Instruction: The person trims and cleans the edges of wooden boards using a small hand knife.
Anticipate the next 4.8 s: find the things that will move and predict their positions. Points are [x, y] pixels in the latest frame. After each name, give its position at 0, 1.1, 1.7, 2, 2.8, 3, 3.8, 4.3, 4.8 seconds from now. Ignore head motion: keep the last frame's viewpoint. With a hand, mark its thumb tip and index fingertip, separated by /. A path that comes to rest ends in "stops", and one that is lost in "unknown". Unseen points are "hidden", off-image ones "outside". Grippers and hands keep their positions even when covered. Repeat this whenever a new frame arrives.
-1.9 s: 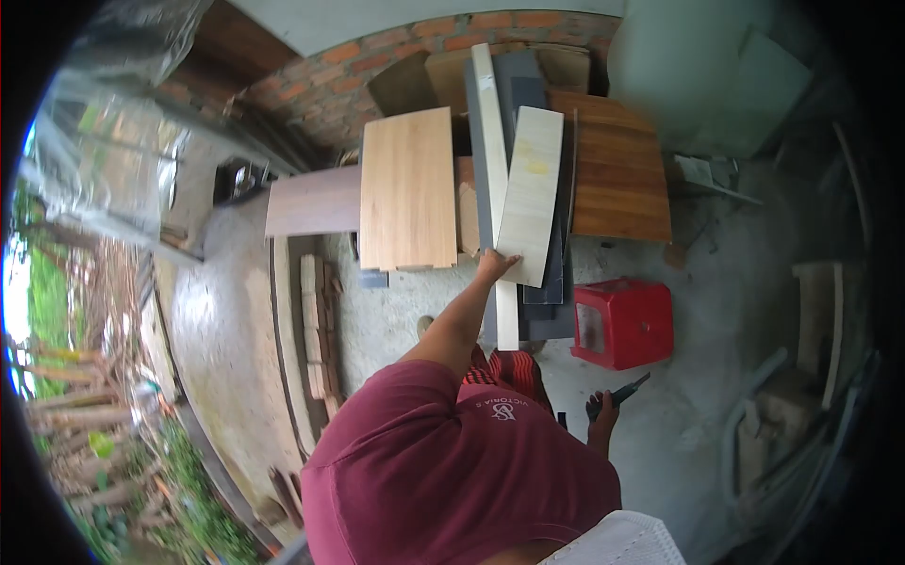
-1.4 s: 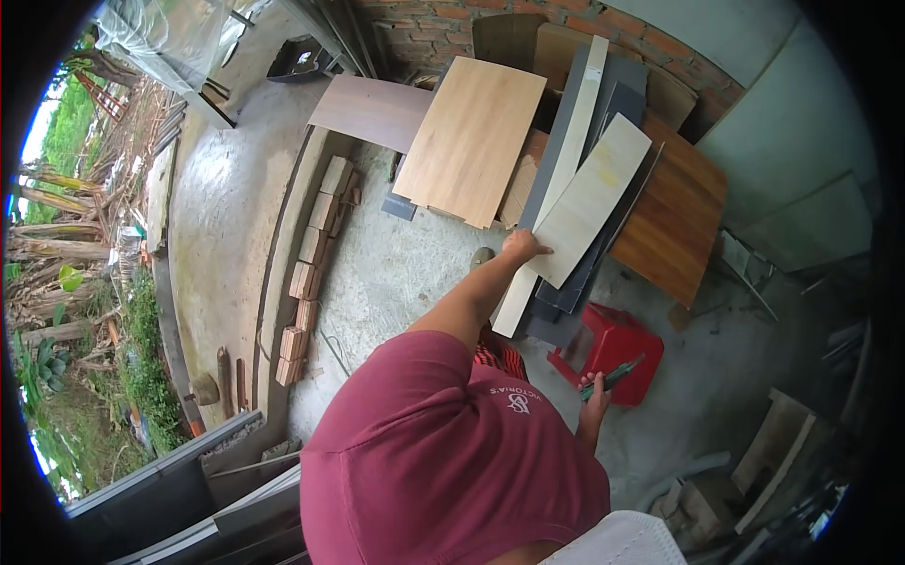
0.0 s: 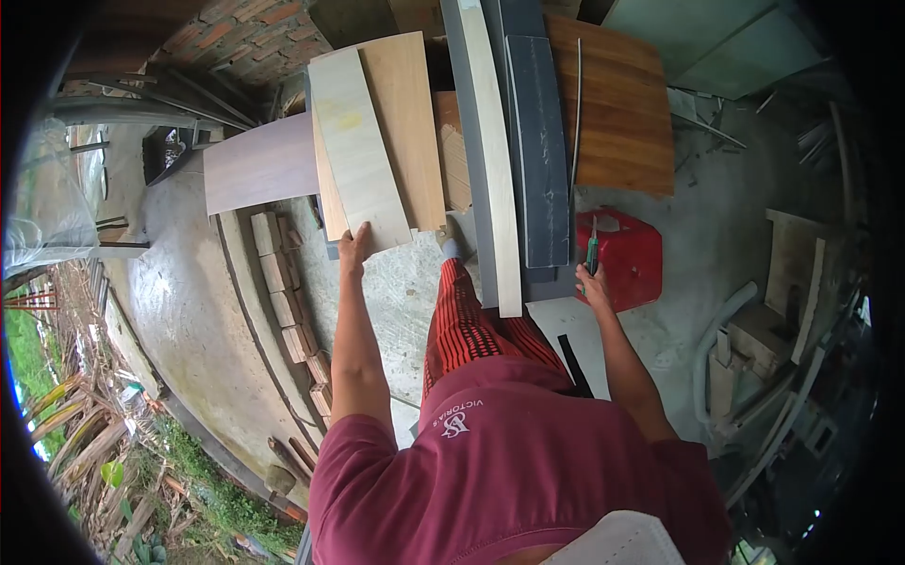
green and black utility knife: [593, 249] [586, 274] [578, 260] [556, 268] [561, 262] [562, 261] [593, 284] [618, 298] [547, 291]
short dark board with pencil lines: [542, 148] [542, 148] [542, 148] [542, 148] [542, 148] [542, 148] [532, 185] [559, 234] [577, 406]
large grey panel: [506, 155] [513, 159] [510, 150] [495, 147] [477, 139] [480, 139] [493, 176] stops
left hand: [367, 223]/[363, 231] [474, 236]/[473, 247] [471, 240]/[476, 251] [451, 242]/[456, 256] [451, 255]/[460, 258] [452, 253]/[459, 260] [553, 254]/[513, 227] [563, 286]/[527, 253] [523, 371]/[508, 328]
right hand: [578, 266]/[584, 264] [573, 285]/[579, 284] [565, 275]/[572, 272] [546, 283]/[551, 279] [550, 280]/[559, 271] [552, 277]/[560, 270] [583, 297]/[587, 290] [606, 309]/[606, 303] [579, 293]/[570, 279]

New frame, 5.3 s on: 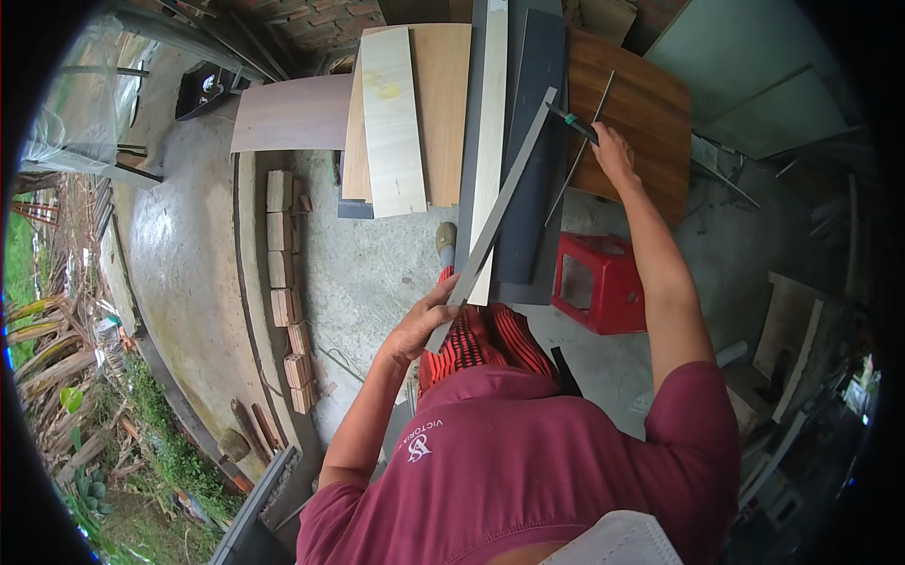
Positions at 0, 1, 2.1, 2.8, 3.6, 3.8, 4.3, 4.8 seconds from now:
green and black utility knife: [575, 123] [512, 235] [490, 182] [574, 142] [602, 235] [592, 262] [561, 270] [628, 357]
short dark board with pencil lines: [501, 206] [467, 189] [422, 192] [453, 197] [443, 98] [439, 101] [433, 103] [428, 99]
left hand: [456, 310]/[463, 280] [407, 231]/[412, 219] [370, 263]/[409, 259] [380, 268]/[405, 267] [427, 149]/[421, 135] [424, 158]/[412, 141] [445, 183]/[429, 162] [570, 236]/[566, 215]
right hand: [593, 142]/[593, 125] [513, 246]/[522, 228] [515, 200]/[516, 175] [563, 152]/[561, 155] [584, 238]/[579, 236] [574, 268]/[573, 269] [546, 281]/[548, 280] [616, 365]/[616, 363]

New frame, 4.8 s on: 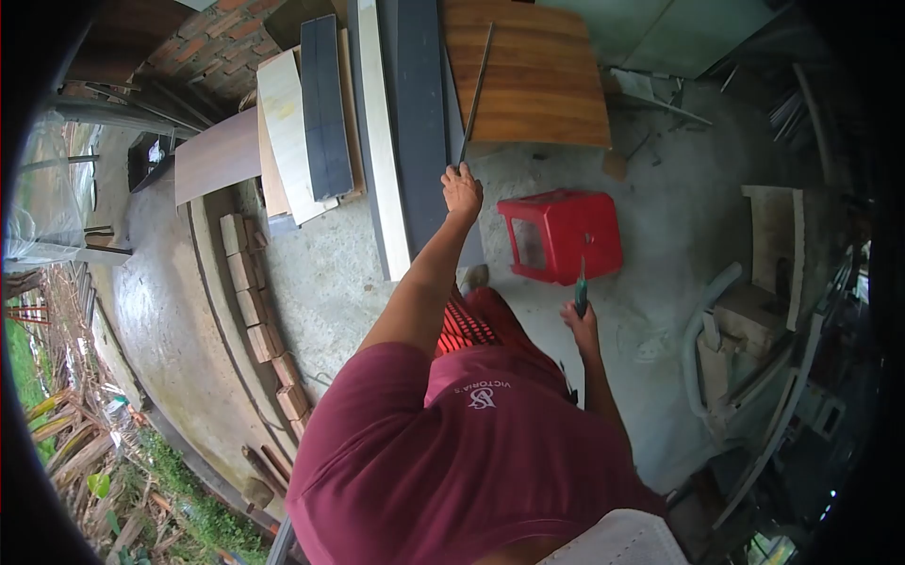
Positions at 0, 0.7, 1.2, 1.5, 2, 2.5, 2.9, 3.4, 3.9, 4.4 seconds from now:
green and black utility knife: [581, 292] [521, 246] [440, 169] [425, 77] [425, 69] [439, 77] [465, 85] [488, 84] [482, 83] [450, 98]
long dark board: [421, 113] [421, 113] [423, 120] [419, 116] [417, 93] [419, 82] [433, 78] [446, 70] [428, 58] [412, 64]
left hand: [475, 183]/[463, 164] [431, 286]/[436, 294] [423, 250]/[428, 254] [414, 240]/[419, 246] [436, 199]/[445, 211] [422, 186]/[424, 202] [454, 178]/[456, 194] [487, 152]/[483, 177] [469, 168]/[467, 177] [433, 148]/[413, 148]
right hand: [569, 305]/[571, 303] [515, 261]/[519, 257] [444, 190]/[451, 187] [420, 94]/[431, 95] [420, 81]/[432, 82] [433, 91]/[440, 94] [456, 93]/[467, 102] [476, 82]/[485, 92] [471, 81]/[471, 90] [494, 102]/[449, 78]

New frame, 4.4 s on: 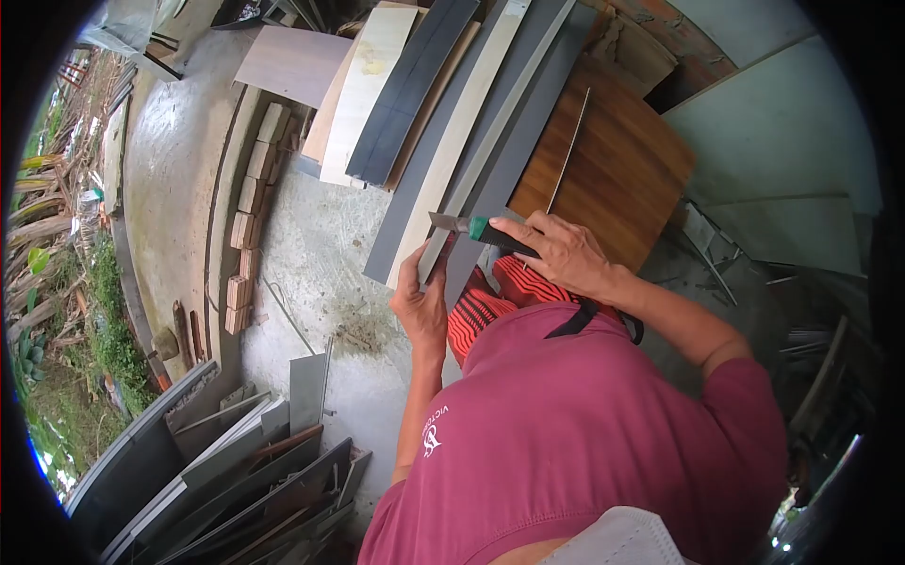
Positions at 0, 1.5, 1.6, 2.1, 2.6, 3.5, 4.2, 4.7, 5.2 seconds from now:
green and black utility knife: [488, 232] [560, 135] [548, 140] [582, 197] [586, 184] [580, 178] [542, 245] [450, 270] [461, 214]
long dark board: [498, 134] [496, 133] [488, 143] [548, 188] [556, 180] [546, 171] stops
long narrow cream plank: [455, 130] [455, 130] [455, 130] [455, 130] [455, 130] [455, 130] [462, 123] [460, 142] [445, 194]
left hand: [444, 263]/[429, 249] [420, 280]/[414, 278] [420, 287]/[415, 283] [454, 293]/[453, 290] [482, 284]/[484, 292] [475, 285]/[459, 279] [410, 273]/[390, 262] [406, 318]/[395, 300] [380, 384]/[383, 366]
right hand: [525, 255]/[498, 219] [545, 142]/[545, 139] [529, 148]/[530, 145] [565, 196]/[569, 194] [570, 185]/[576, 183] [563, 178]/[567, 176] [529, 257]/[533, 256] [471, 282]/[470, 266] [488, 219]/[481, 208]

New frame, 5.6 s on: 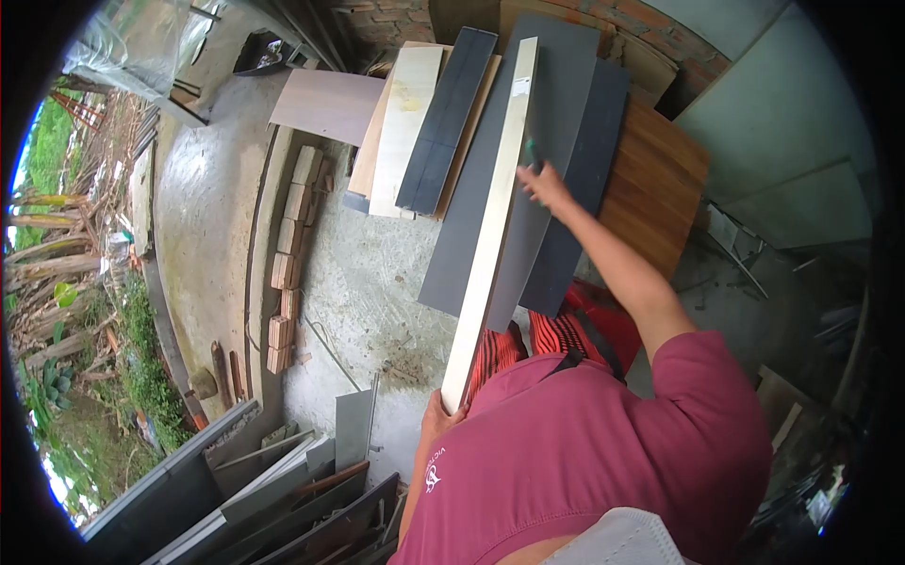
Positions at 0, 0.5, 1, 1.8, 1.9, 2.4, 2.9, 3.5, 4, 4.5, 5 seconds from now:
green and black utility knife: [533, 154] [567, 176] [642, 187] [630, 185] [626, 195] [621, 261] [612, 307] [528, 467] [459, 503] [421, 526] [413, 536]
long narrow cream plank: [495, 219] [531, 188] [617, 206] [610, 198] [610, 198] [593, 201] [593, 201] [593, 201] [593, 201] [593, 201] hidden
left hand: [469, 408]/[449, 393] [480, 373]/[456, 359] [549, 336]/[534, 318] [562, 346]/[550, 311] [560, 349]/[549, 314] [509, 356]/[507, 342] [445, 359]/[444, 350] [429, 330]/[431, 316] [475, 385]/[481, 372] [493, 464]/[501, 454] [510, 531]/[517, 525]
right hand: [519, 170]/[530, 171] [548, 181]/[553, 185] [626, 185]/[629, 188] [614, 186]/[619, 189] [614, 195]/[618, 197] [606, 264]/[606, 265] [600, 305]/[598, 310] [514, 466]/[516, 469] [447, 500]/[446, 500] [413, 522]/[410, 521] [412, 533]/[408, 531]

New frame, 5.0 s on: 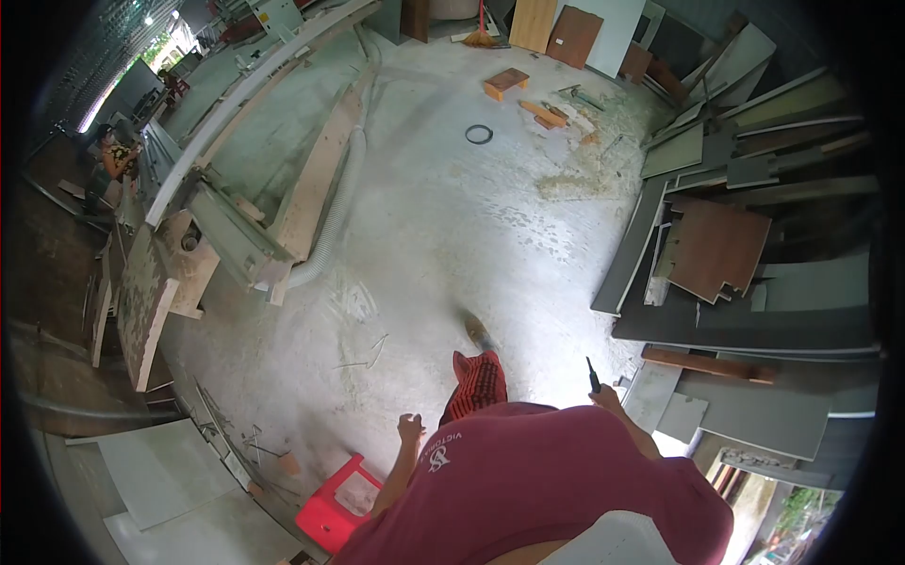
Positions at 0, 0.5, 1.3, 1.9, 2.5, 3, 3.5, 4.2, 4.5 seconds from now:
green and black utility knife: [594, 377] [567, 245] [491, 72] [477, 47] [459, 12] [375, 17] [344, 13] [301, 15] [294, 38]
left hand: [419, 414]/[411, 411] [406, 222]/[406, 225] [406, 124]/[405, 131] [388, 54]/[386, 56] [409, 19]/[410, 24] [423, 52]/[428, 55] [416, 84]/[417, 88] [401, 65]/[401, 67] [395, 61]/[397, 64]
right hand: [589, 395]/[596, 393] [559, 251]/[564, 256] [488, 76]/[494, 79] [472, 49]/[478, 52] [461, 12]/[463, 13] [381, 14]/[375, 18] [351, 12]/[343, 12] [305, 14]/[300, 14] [299, 34]/[292, 36]

